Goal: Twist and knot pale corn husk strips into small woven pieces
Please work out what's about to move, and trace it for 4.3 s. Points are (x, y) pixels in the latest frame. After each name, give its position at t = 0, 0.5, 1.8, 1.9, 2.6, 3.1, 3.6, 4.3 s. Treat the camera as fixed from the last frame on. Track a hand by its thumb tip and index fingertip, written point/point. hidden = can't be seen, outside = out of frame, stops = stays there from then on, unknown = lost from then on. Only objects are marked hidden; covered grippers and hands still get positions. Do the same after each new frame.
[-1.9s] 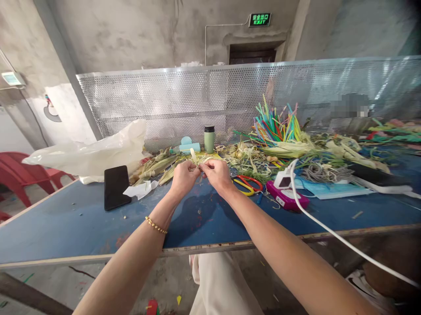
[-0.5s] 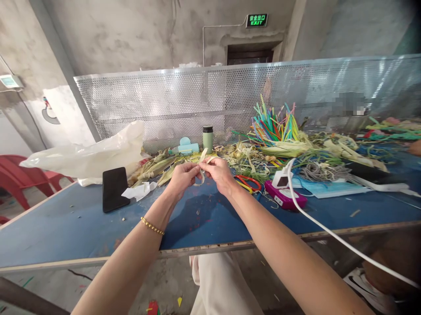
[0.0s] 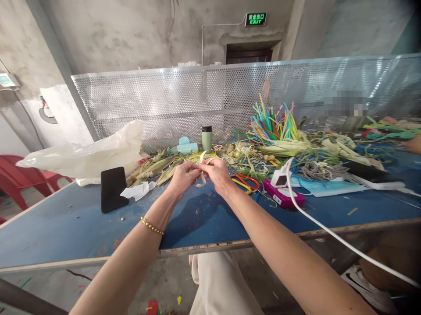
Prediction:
left hand: (202, 173)/(201, 172) (201, 169)/(201, 173) (199, 168)/(194, 172) (200, 168)/(194, 172) (204, 171)/(203, 174) (199, 170)/(197, 169) (200, 167)/(198, 170) (202, 163)/(196, 172)

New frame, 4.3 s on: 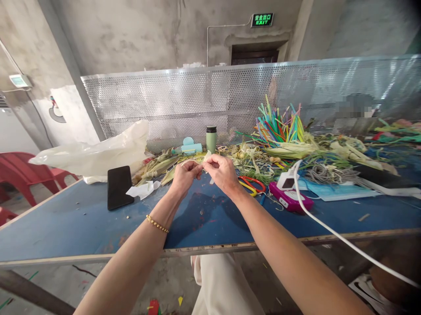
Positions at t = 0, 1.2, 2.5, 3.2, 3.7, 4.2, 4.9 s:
pale corn husk strip: (203, 164) (204, 166) (203, 170) (203, 170) (204, 172) (204, 175) (201, 176)
left hand: (206, 164)/(201, 173) (206, 171)/(205, 171) (211, 172)/(206, 179) (207, 165)/(206, 173) (209, 173)/(202, 177) (212, 181)/(205, 185) (204, 173)/(199, 176)
right hand: (204, 164)/(206, 169) (204, 164)/(205, 168) (200, 165)/(209, 172) (202, 164)/(209, 171) (204, 167)/(209, 174) (204, 168)/(203, 171) (200, 169)/(197, 172)

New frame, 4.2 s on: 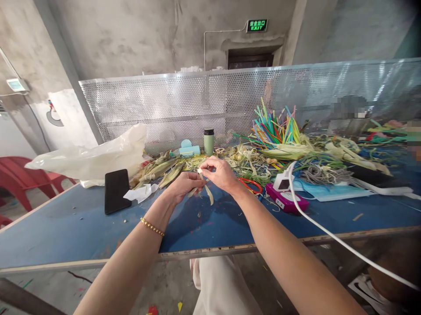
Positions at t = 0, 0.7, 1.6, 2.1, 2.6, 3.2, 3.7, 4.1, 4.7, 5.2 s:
pale corn husk strip: (202, 177) (199, 178) (200, 177) (199, 178) (201, 178) (201, 176) (200, 175) (201, 172) (197, 170) (191, 169)
left hand: (210, 183)/(202, 188) (202, 175)/(197, 178) (201, 178)/(199, 178) (198, 180)/(200, 177) (205, 176)/(200, 177) (201, 175)/(198, 175) (204, 177)/(202, 179) (204, 176)/(201, 172) (200, 174)/(195, 173) (195, 169)/(191, 167)
right hand: (201, 170)/(201, 173) (198, 172)/(195, 175) (200, 173)/(193, 175) (199, 175)/(194, 178) (209, 171)/(195, 173) (200, 171)/(207, 182) (195, 170)/(202, 178) (195, 170)/(204, 176) (206, 164)/(207, 166) (194, 171)/(193, 173)

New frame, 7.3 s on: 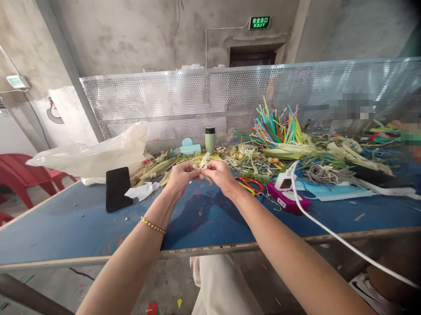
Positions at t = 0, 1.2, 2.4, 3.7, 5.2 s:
left hand: (207, 170)/(200, 172) (200, 176)/(199, 176) (208, 176)/(202, 176) (199, 172)/(196, 178) (202, 172)/(200, 175)

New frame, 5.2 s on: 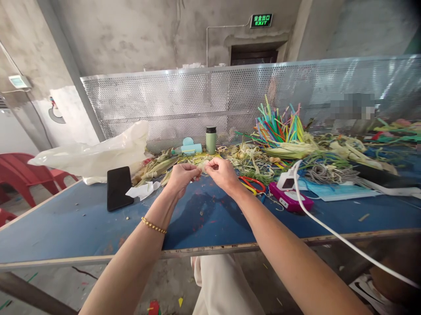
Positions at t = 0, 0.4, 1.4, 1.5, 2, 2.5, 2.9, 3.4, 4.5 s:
left hand: (203, 171)/(201, 174) (204, 172)/(201, 175) (204, 182)/(199, 185) (206, 183)/(202, 185) (209, 179)/(204, 183) (207, 175)/(204, 179) (207, 175)/(200, 180) (212, 180)/(205, 181) (205, 183)/(202, 185)
right hand: (207, 167)/(207, 170) (202, 167)/(203, 170) (205, 170)/(204, 171) (204, 168)/(203, 169) (203, 163)/(206, 167) (206, 169)/(208, 172) (204, 168)/(207, 171) (207, 172)/(208, 173) (203, 172)/(200, 175)

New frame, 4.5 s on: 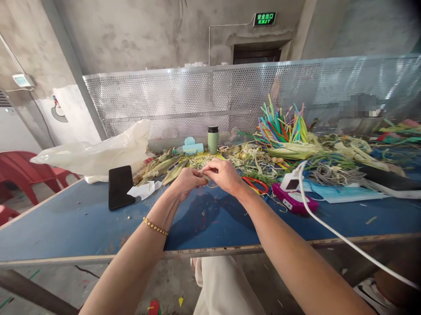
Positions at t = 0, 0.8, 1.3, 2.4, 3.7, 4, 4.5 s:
pale corn husk strip: (205, 174) (200, 166) (199, 166) (197, 164) (200, 163) (200, 166) (203, 167)
left hand: (207, 183)/(204, 185) (203, 165)/(198, 168) (203, 164)/(198, 166) (200, 161)/(196, 165) (205, 161)/(205, 165) (205, 164)/(201, 167) (207, 164)/(205, 170)
right hand: (204, 172)/(202, 175) (217, 154)/(216, 161) (199, 173)/(201, 180) (195, 169)/(199, 178) (203, 171)/(202, 173) (202, 170)/(203, 174) (204, 165)/(206, 172)

